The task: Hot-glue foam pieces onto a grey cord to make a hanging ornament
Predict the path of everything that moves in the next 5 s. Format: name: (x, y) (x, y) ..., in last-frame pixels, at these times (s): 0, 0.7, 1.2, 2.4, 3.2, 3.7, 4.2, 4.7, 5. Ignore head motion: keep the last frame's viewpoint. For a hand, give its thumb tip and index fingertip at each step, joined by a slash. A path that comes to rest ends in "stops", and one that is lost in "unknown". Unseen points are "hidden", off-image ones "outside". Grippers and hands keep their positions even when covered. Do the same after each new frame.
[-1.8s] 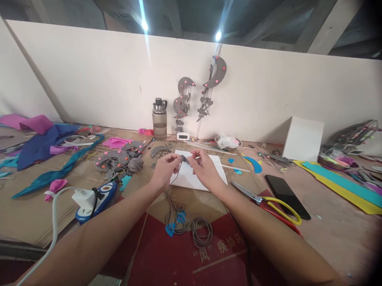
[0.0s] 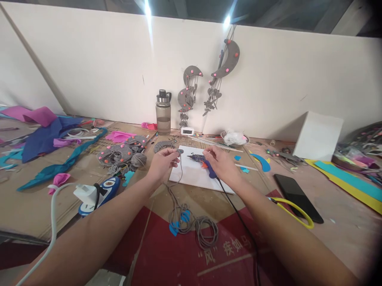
blue hot glue gun: (206, 162) (211, 152) (199, 153) (199, 155) (204, 152) (210, 158) (214, 164) stops
small grey cord-wrapped foam piece: (181, 151) (183, 160) (175, 151) (177, 150) (175, 149) (180, 150) (182, 152) stops
left hand: (182, 153)/(177, 154) (186, 161)/(183, 163) (176, 151)/(174, 153) (180, 151)/(176, 153) (177, 150)/(174, 153) (182, 152)/(178, 154) (184, 154)/(182, 155) stops
right hand: (206, 153)/(204, 155) (212, 162)/(213, 160) (199, 165)/(197, 160) (197, 166)/(197, 163) (201, 164)/(202, 160) (209, 165)/(216, 170) (195, 165)/(190, 152) (191, 169)/(187, 154) (196, 162)/(196, 162)

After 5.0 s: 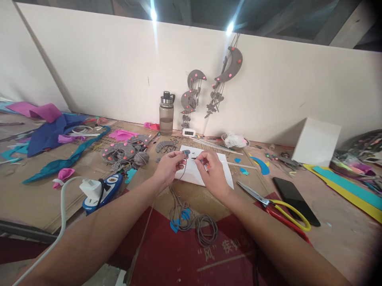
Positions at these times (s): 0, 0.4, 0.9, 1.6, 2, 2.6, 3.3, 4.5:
small grey cord-wrapped foam piece: (186, 153) (184, 152) (188, 152) (188, 154) (188, 155) (189, 155) (186, 156) (187, 162)
left hand: (189, 154)/(185, 156) (186, 155)/(184, 155) (188, 154)/(186, 152) (188, 154)/(186, 155) (188, 155)/(186, 155) (189, 156)/(187, 155) (185, 157)/(184, 159) (186, 163)/(185, 164)
right hand: (199, 161)/(198, 161) (187, 154)/(193, 152) (191, 155)/(190, 156) (193, 155)/(193, 158) (192, 155)/(194, 158) (193, 154)/(192, 156) (190, 156)/(189, 154) (190, 160)/(188, 161)

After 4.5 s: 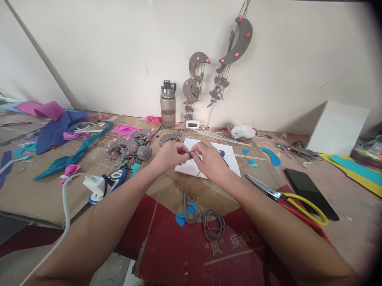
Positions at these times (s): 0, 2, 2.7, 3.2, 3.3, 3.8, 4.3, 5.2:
blue hot glue gun: (221, 154) hidden (207, 143) (206, 147) (206, 147) (206, 148) (211, 151) (221, 157)
small grey cord-wrapped foam piece: (191, 155) (184, 144) (182, 143) (184, 145) (184, 145) (184, 146) (183, 144) (187, 144)
left hand: (190, 157)/(189, 157) (185, 144)/(181, 147) (182, 144)/(180, 147) (184, 145)/(182, 147) (185, 145)/(183, 148) (185, 146)/(183, 149) (183, 143)/(180, 147) (184, 145)/(183, 145)

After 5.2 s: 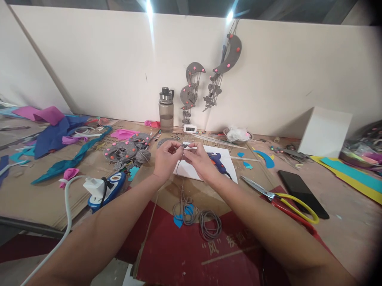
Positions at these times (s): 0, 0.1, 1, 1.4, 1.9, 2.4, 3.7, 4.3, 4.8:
small grey cord-wrapped foam piece: (184, 147) (184, 146) (185, 149) (187, 150) (185, 151) (187, 152) (170, 145) (160, 138) (170, 141)
long grey cord: (196, 218) (197, 218) (197, 218) (197, 217) (196, 217) (196, 217) (196, 217) (174, 223) (186, 221)
left hand: (181, 148)/(181, 148) (181, 147)/(180, 148) (185, 150)/(182, 150) (189, 151)/(187, 150) (184, 152)/(183, 153) (186, 154)/(186, 155) (172, 145)/(169, 147) (162, 139)/(160, 142) (174, 143)/(171, 145)
right hand: (185, 151)/(190, 147) (185, 150)/(189, 147) (188, 149)/(190, 150) (191, 150)/(191, 153) (188, 152)/(187, 153) (189, 152)/(189, 155) (183, 156)/(181, 158) (182, 230)/(172, 223) (212, 164)/(218, 162)

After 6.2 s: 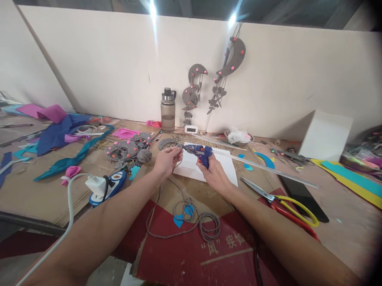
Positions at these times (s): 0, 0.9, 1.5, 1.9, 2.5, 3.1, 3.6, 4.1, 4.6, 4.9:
blue hot glue gun: (202, 153) (202, 153) (211, 154) (216, 160) stops
small grey cord-wrapped foam piece: (181, 148) (181, 147) (181, 147) (185, 147) (184, 147) (186, 149) (186, 149) (186, 151) (189, 150) (187, 153)
left hand: (182, 148)/(180, 151) (183, 148)/(180, 151) (183, 149)/(178, 151) (183, 149)/(182, 150) (186, 147)/(182, 148) (188, 148)/(185, 149) (187, 149)/(184, 150) (186, 151)/(185, 151) (189, 150)/(189, 153) (187, 152)/(188, 153)
right hand: (200, 162)/(200, 155) (200, 163)/(200, 158) (210, 159)/(213, 163) (204, 153)/(207, 153) (189, 150)/(190, 149) (191, 150)/(190, 151) (190, 151)/(189, 152) (190, 150)/(192, 153) (193, 150)/(193, 152) (191, 153)/(192, 154)

